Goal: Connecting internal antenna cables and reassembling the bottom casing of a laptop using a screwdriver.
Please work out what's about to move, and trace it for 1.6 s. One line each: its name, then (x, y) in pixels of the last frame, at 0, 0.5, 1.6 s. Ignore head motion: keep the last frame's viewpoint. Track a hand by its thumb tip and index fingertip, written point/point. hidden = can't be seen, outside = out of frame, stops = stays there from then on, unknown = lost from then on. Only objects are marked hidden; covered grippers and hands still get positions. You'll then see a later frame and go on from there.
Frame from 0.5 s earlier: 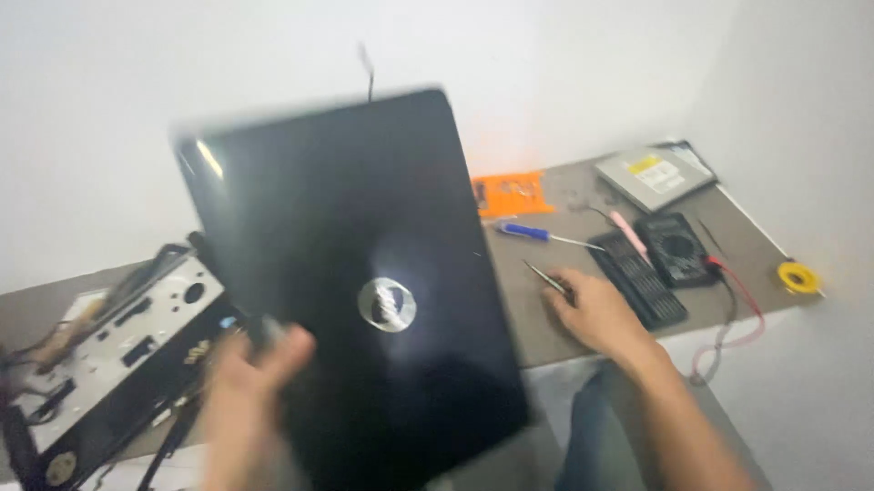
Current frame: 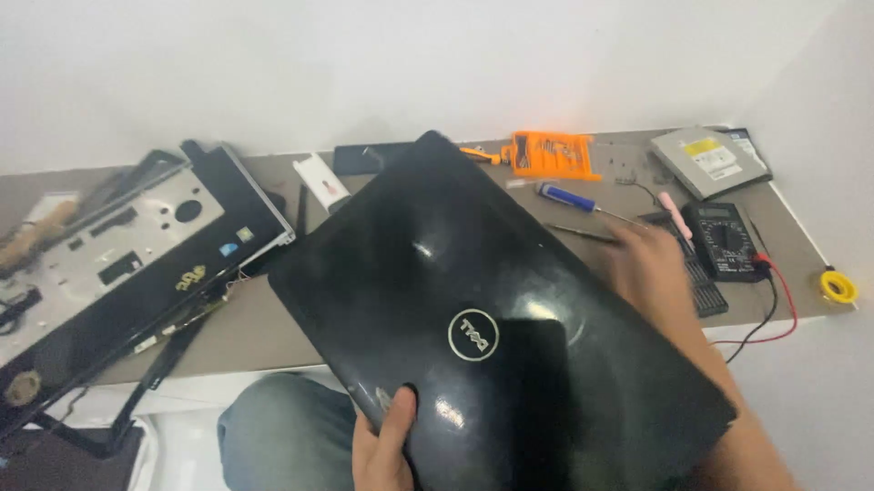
black Dell laptop lid: (485, 334) (495, 362) (467, 305)
left hand: (436, 380)/(427, 374) (509, 424)/(494, 409) (495, 429)/(469, 459)
right hand: (609, 267)/(610, 252) (653, 392)/(645, 382) (676, 338)/(687, 323)

